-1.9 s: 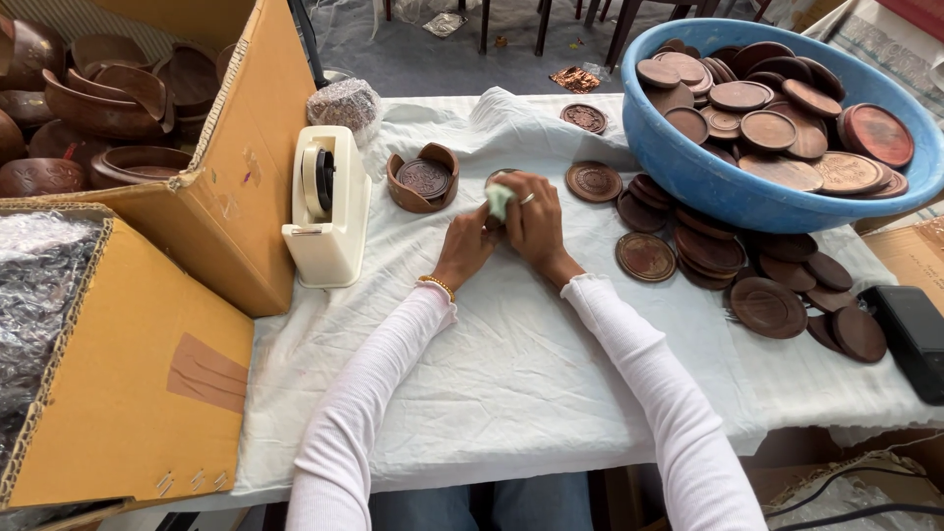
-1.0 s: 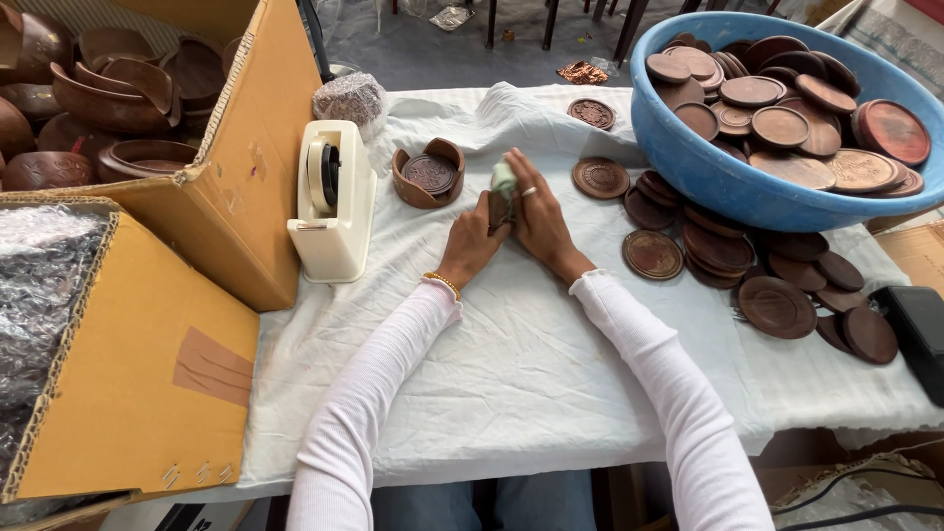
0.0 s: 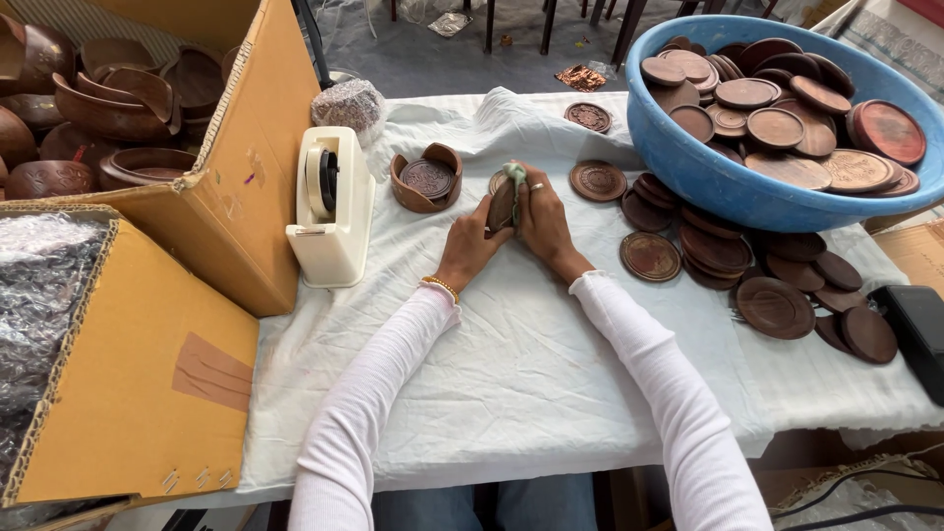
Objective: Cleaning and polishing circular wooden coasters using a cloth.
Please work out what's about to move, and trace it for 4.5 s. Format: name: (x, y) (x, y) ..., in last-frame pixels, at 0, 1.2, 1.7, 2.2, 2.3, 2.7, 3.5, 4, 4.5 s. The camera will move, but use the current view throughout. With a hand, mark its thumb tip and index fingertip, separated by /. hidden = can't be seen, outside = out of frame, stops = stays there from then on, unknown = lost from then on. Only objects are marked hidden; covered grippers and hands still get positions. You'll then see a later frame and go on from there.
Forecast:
round dark wooden coaster: (500, 204) (484, 227) (491, 219) (498, 210) (497, 206) (485, 223) (488, 224) (491, 206) (493, 211)
small light green cloth: (513, 177) (468, 220) (489, 198) (507, 184) (510, 181) (479, 208) (480, 209) (511, 184) (506, 182)
right hand: (519, 185)/(515, 160) (481, 224)/(462, 191) (505, 198)/(502, 164) (515, 192)/(505, 165) (518, 187)/(512, 160) (486, 216)/(474, 185) (492, 211)/(486, 173) (520, 191)/(515, 159) (508, 197)/(506, 158)

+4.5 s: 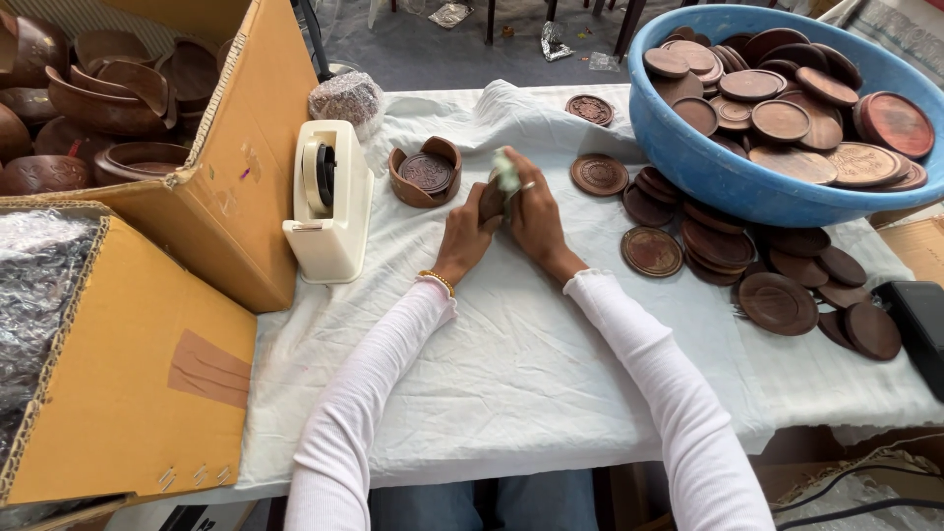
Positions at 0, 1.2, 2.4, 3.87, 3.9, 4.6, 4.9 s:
round dark wooden coaster: (491, 205) (481, 226) (485, 222) (489, 197) (489, 196) (467, 185) (485, 215)
small light green cloth: (504, 176) (476, 210) (480, 212) (509, 181) (509, 181) (477, 204) (481, 193)
left hand: (498, 215)/(488, 192) (492, 218)/(488, 205) (502, 219)/(488, 202) (496, 209)/(487, 189) (497, 209)/(487, 189) (452, 184)/(465, 177) (451, 182)/(481, 178)
right hand: (506, 191)/(504, 151) (483, 211)/(466, 180) (487, 216)/(471, 183) (512, 199)/(514, 154) (515, 201)/(519, 154) (493, 220)/(475, 181) (493, 208)/(474, 183)

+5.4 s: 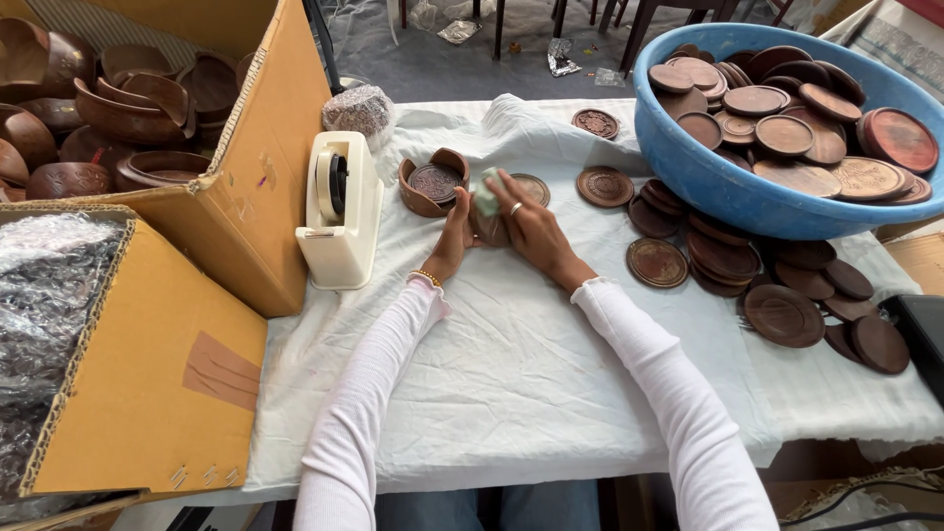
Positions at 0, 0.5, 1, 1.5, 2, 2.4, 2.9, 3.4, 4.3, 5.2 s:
round dark wooden coaster: (491, 221) (487, 217) (494, 212) (492, 216) (498, 216) (496, 201) (495, 196) (492, 192) (493, 209) (487, 215)
small light green cloth: (487, 198) (484, 210) (505, 192) (497, 181) (502, 178) (493, 196) (480, 219) (482, 205) (503, 183) (481, 188)
left hand: (453, 190)/(485, 184) (451, 186)/(492, 185) (461, 187)/(493, 184) (461, 190)/(494, 188) (458, 189)/(495, 191) (459, 190)/(488, 192) (481, 193)/(486, 183) (467, 190)/(490, 180) stops
right hand: (502, 216)/(483, 183) (499, 225)/(472, 203) (524, 209)/(516, 177) (507, 208)/(494, 175) (514, 206)/(504, 173) (489, 238)/(472, 213) (491, 226)/(485, 212) (501, 220)/(484, 196) (502, 209)/(505, 172) (482, 247)/(483, 185)

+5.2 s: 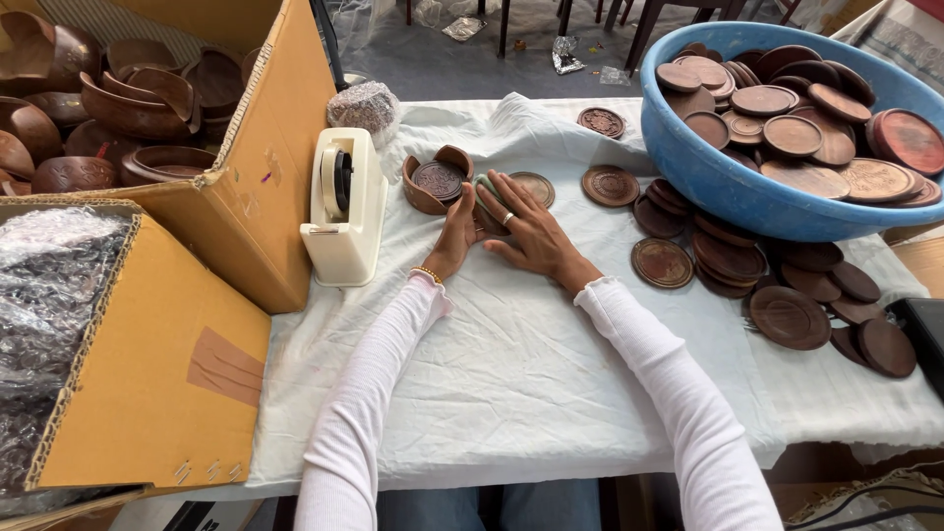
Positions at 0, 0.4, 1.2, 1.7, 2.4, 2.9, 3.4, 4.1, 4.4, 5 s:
round dark wooden coaster: (490, 212) (476, 182) (485, 202) (481, 187) (488, 207) (484, 204) (483, 201) (475, 187) (483, 200) (484, 205)
small light green cloth: (484, 184) (480, 192) (492, 188) (478, 203) (498, 183) (496, 184) (494, 183) (477, 203) stops
left hand: (463, 184)/(494, 183) (468, 189)/(472, 174) (461, 186)/(474, 178) (456, 183)/(469, 175) (465, 187)/(481, 187) (460, 185)/(475, 181) (458, 184)/(474, 181) (453, 183)/(470, 179) (448, 179)/(479, 180) (457, 181)/(484, 183)
right hand: (485, 244)/(486, 182) (488, 230)/(484, 185) (505, 213)/(483, 187) (499, 229)/(467, 210) (509, 202)/(496, 172) (505, 204)/(492, 175) (503, 203)/(494, 172) (495, 215)/(478, 189) (489, 221)/(476, 190) (487, 225)/(469, 194)

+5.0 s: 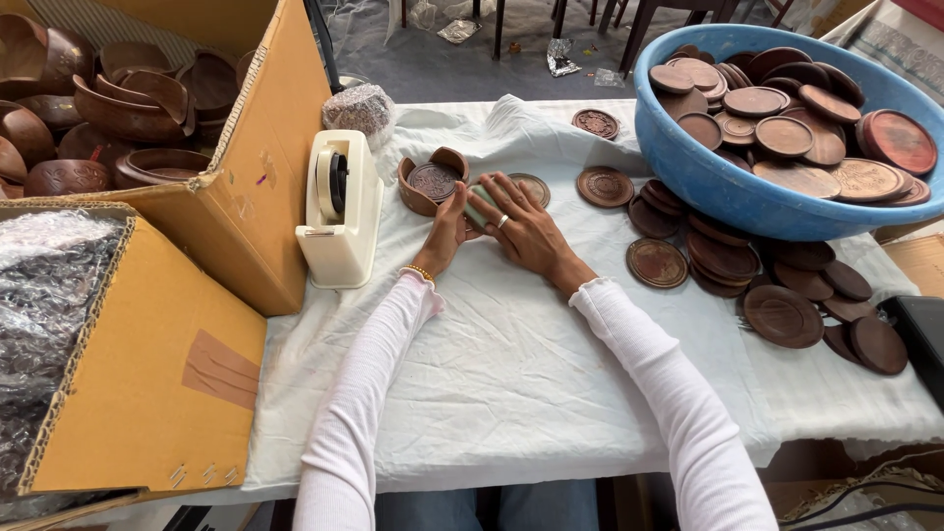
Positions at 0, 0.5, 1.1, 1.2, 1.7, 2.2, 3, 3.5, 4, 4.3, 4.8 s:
round dark wooden coaster: (482, 207) (482, 194) (476, 185) (483, 211) (489, 213) (492, 206) (488, 211) (490, 207) (489, 210) (483, 213) (489, 208)
small light green cloth: (478, 204) (478, 205) (476, 202) (479, 199) (505, 185) (514, 188) (503, 186) (515, 193) (506, 191) (490, 199) (511, 193)
left hand: (455, 183)/(482, 185) (446, 181)/(482, 183) (452, 181)/(472, 176) (468, 191)/(484, 182) (499, 230)/(495, 193) (503, 218)/(497, 192) (501, 219)/(492, 196) (502, 220)/(494, 193) (502, 223)/(494, 205) (498, 223)/(492, 209) (501, 221)/(492, 197)
right hand: (485, 227)/(467, 196) (491, 219)/(478, 184) (490, 222)/(475, 187) (486, 226)/(469, 192) (509, 201)/(503, 164) (511, 197)/(507, 165) (506, 201)/(504, 163) (512, 201)/(507, 170) (503, 209)/(503, 173) (492, 220)/(484, 184) (510, 202)/(509, 167)

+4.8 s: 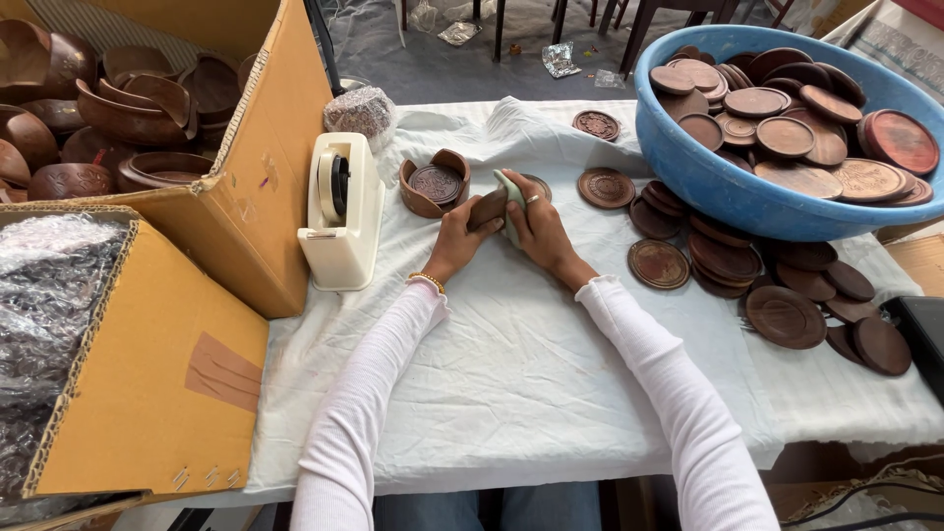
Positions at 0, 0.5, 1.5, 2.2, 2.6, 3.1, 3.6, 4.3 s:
small light green cloth: (510, 193) (524, 213) (475, 201) (510, 190) (492, 204) (485, 206) (506, 192) (514, 191)
left hand: (500, 221)/(491, 198) (517, 245)/(499, 174) (453, 188)/(498, 194) (476, 191)/(506, 189) (472, 191)/(512, 202) (464, 190)/(502, 195) (474, 191)/(507, 190) (492, 203)/(509, 196)
right hand: (509, 202)/(508, 167) (531, 185)/(530, 175) (492, 225)/(478, 200) (515, 202)/(507, 169) (498, 226)/(487, 209) (499, 235)/(480, 204) (515, 215)/(495, 184) (521, 203)/(510, 178)

